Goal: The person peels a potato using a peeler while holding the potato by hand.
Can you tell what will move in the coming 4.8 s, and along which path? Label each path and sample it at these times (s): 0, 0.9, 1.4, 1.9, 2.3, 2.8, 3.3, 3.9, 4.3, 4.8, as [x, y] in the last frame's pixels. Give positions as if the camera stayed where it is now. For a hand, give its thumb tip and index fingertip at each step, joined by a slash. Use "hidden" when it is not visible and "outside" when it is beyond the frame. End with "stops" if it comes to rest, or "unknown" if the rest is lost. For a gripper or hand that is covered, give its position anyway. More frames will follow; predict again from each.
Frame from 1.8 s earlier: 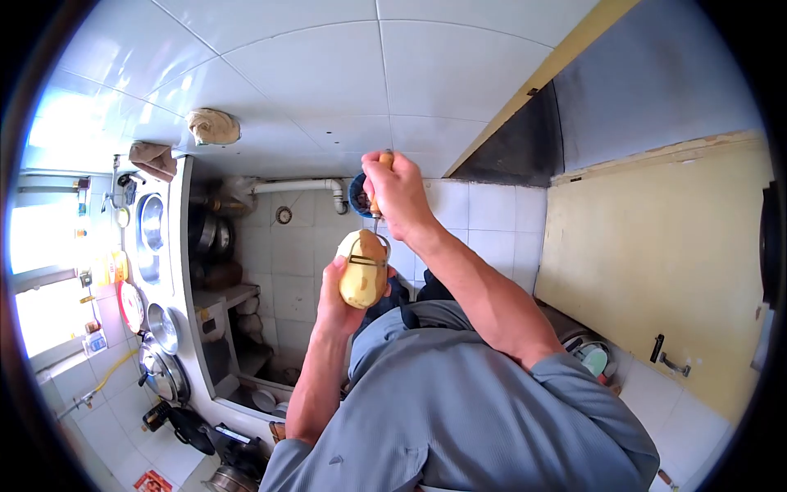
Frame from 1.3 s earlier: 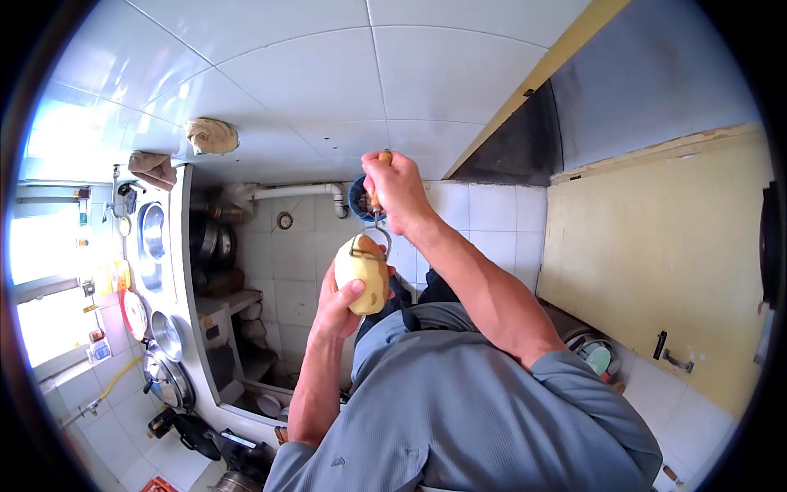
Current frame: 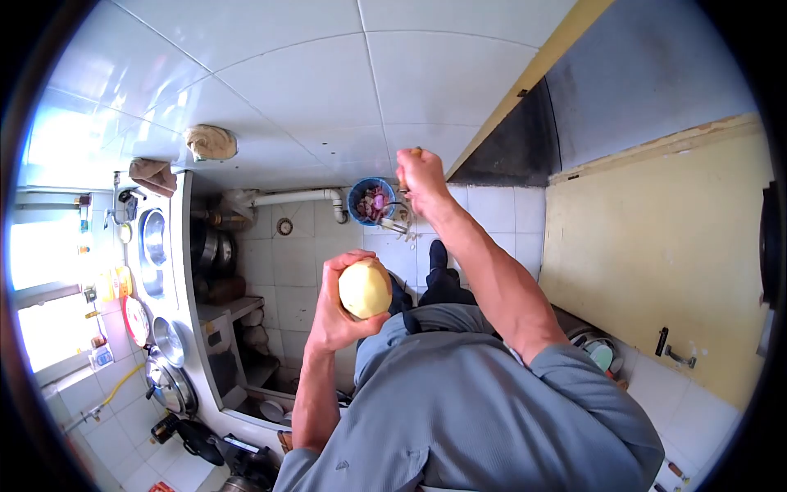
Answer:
potato: [365, 289] [350, 263] [356, 262] [356, 266] [358, 260] [350, 270] [357, 270] [359, 269] [355, 270] [355, 277]
wooden-handled metal peeler: [405, 196] [419, 198] [377, 232] [400, 210] [383, 222] [410, 187] [393, 207] [372, 223] [378, 212] [379, 205]
left hand: [390, 315]/[361, 258] [316, 252]/[358, 240] [325, 246]/[366, 239] [325, 253]/[362, 245] [327, 242]/[364, 237] [318, 252]/[358, 245] [327, 251]/[366, 246] [325, 248]/[366, 241] [321, 250]/[362, 240] [331, 268]/[358, 241]
right hand: [398, 153]/[397, 157] [419, 144]/[417, 144] [366, 186]/[365, 185] [400, 153]/[395, 155] [374, 171]/[371, 172] [408, 136]/[406, 137] [386, 155]/[382, 155] [355, 170]/[354, 170] [367, 163]/[362, 163] [366, 158]/[363, 156]

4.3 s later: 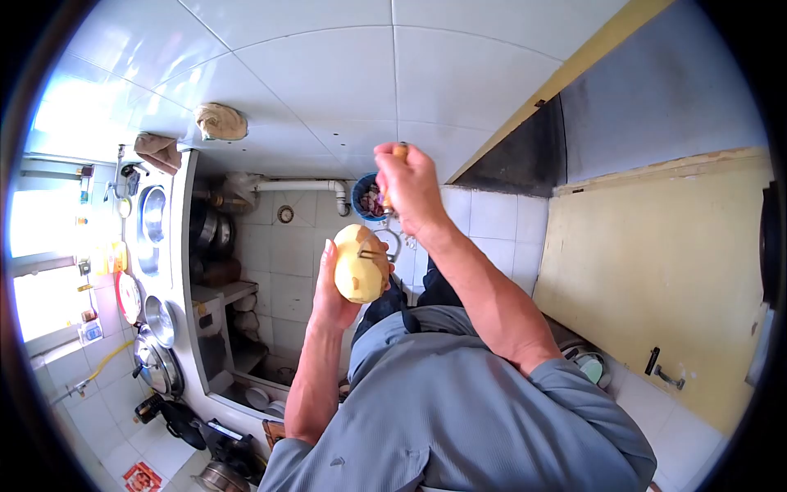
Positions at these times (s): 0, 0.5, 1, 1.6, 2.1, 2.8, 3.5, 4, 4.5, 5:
potato: [360, 263] [360, 270] [354, 264] [359, 258] [359, 260] [359, 266] [361, 269] [360, 273] [362, 274] [364, 280]
wooden-handled metal peeler: [389, 207] [391, 199] [417, 194] [385, 222] [382, 218] [410, 181] [404, 182] [413, 181] [413, 184] [406, 184]
left hand: [328, 240]/[370, 233] [337, 259]/[365, 234] [319, 245]/[364, 238] [330, 241]/[367, 235] [328, 242]/[366, 238] [328, 247]/[367, 243] [333, 254]/[358, 240] [347, 275]/[356, 242] [352, 279]/[369, 245] [349, 285]/[372, 244]
right hand: [383, 156]/[377, 155] [382, 151]/[378, 149] [419, 142]/[414, 144] [380, 171]/[376, 171] [370, 166]/[366, 165] [399, 139]/[398, 140] [402, 132]/[400, 135] [411, 137]/[409, 137] [412, 142]/[410, 144] [405, 140]/[402, 139]

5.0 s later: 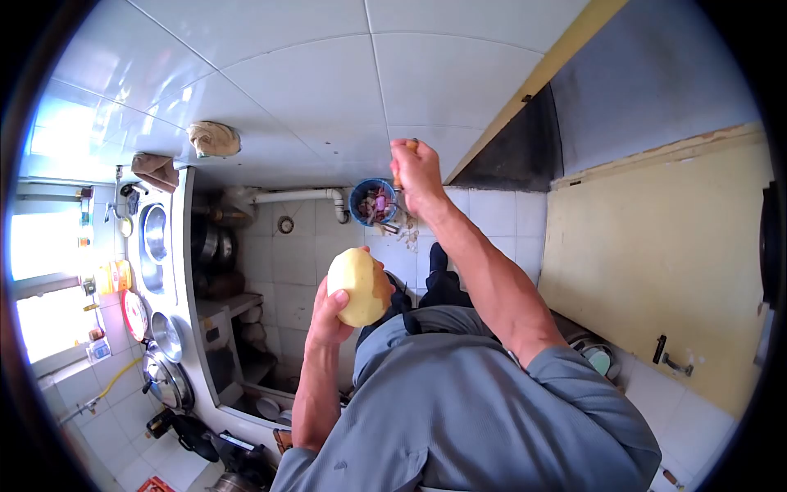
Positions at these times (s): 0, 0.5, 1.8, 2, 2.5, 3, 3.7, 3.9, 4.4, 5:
potato: [359, 287] [346, 259] [357, 268] [356, 270] [356, 273] [359, 274] [355, 274] [348, 263] [359, 267] [355, 274]
wooden-handled metal peeler: [397, 189] [399, 217] [385, 220] [393, 195] [399, 188] [398, 184] [416, 183] [410, 199] [381, 217] [401, 183]
left hand: [343, 292]/[366, 251] [317, 245]/[350, 239] [329, 251]/[366, 246] [327, 254]/[364, 247] [328, 261]/[362, 251] [333, 260]/[358, 246] [330, 262]/[363, 245] [321, 245]/[358, 237] [334, 247]/[370, 241] [328, 252]/[362, 238]
right hand: [392, 145]/[390, 145] [398, 163]/[395, 163] [374, 167]/[370, 168] [386, 150]/[384, 151] [395, 141]/[394, 141] [393, 138]/[391, 140] [414, 134]/[411, 137] [410, 149]/[406, 150] [370, 165]/[368, 165] [395, 137]/[393, 137]

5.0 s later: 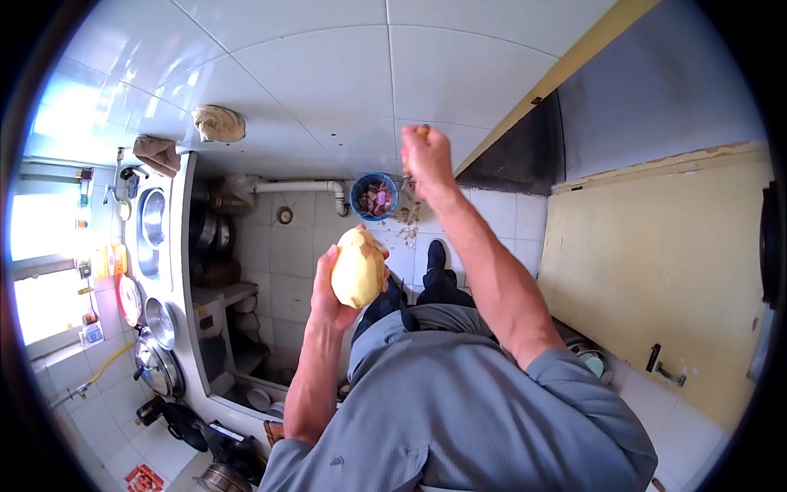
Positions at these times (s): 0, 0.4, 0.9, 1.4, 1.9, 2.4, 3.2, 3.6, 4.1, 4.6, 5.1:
potato: [358, 267] [361, 262] [363, 258] [351, 252] [354, 259] [354, 261] [349, 251] [354, 253] [348, 249] stops
wooden-handled metal peeler: [408, 177] [385, 195] [381, 199] [393, 192] [399, 177] [410, 177] [411, 191] [379, 208] [379, 212] [412, 180] [382, 204]
left hand: [332, 243]/[366, 230] [335, 243]/[371, 235] [340, 238]/[368, 228] [323, 230]/[365, 223] [328, 235]/[367, 231] [329, 237]/[368, 231] [321, 235]/[354, 232] [329, 235]/[357, 235] [320, 238]/[349, 234] [310, 245]/[339, 237] [313, 242]/[342, 233]
right hand: [405, 131]/[403, 131] [375, 145]/[372, 147] [367, 151]/[364, 153] [386, 141]/[382, 141] [396, 127]/[394, 134] [410, 129]/[408, 137] [420, 142]/[415, 143] [379, 158]/[375, 161] [383, 161]/[379, 162] [429, 130]/[425, 134] [387, 156]/[385, 160]

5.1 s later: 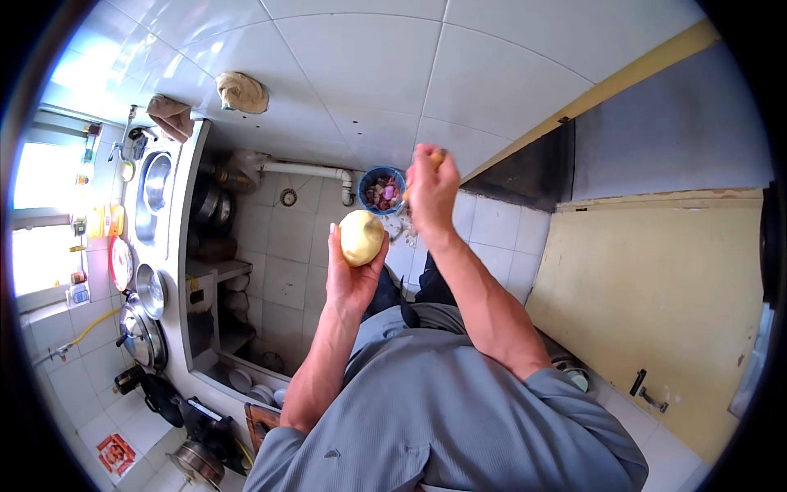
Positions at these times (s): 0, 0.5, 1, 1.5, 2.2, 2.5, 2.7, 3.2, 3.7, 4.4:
potato: [362, 237] [356, 230] [352, 232] [359, 242] [365, 232] [352, 233] [351, 234] [332, 236] [318, 230] [312, 249]
wooden-handled metal peeler: [407, 197] [439, 191] [430, 193] [437, 176] [411, 198] [449, 186] [429, 201] [426, 209] [442, 211] [419, 186]
left hand: [330, 226]/[359, 221] [333, 225]/[358, 217] [322, 226]/[356, 215] [327, 234]/[365, 227] [354, 236]/[366, 217] [343, 236]/[351, 219] [336, 230]/[354, 216] [316, 226]/[340, 217] [299, 226]/[320, 209] [303, 244]/[308, 233]
right hand: [419, 150]/[417, 153] [458, 148]/[456, 148] [451, 142]/[447, 143] [458, 126]/[454, 128] [420, 142]/[417, 144] [476, 131]/[471, 133] [448, 146]/[444, 146] [433, 157]/[433, 156] [456, 158]/[453, 159] [454, 150]/[447, 160]

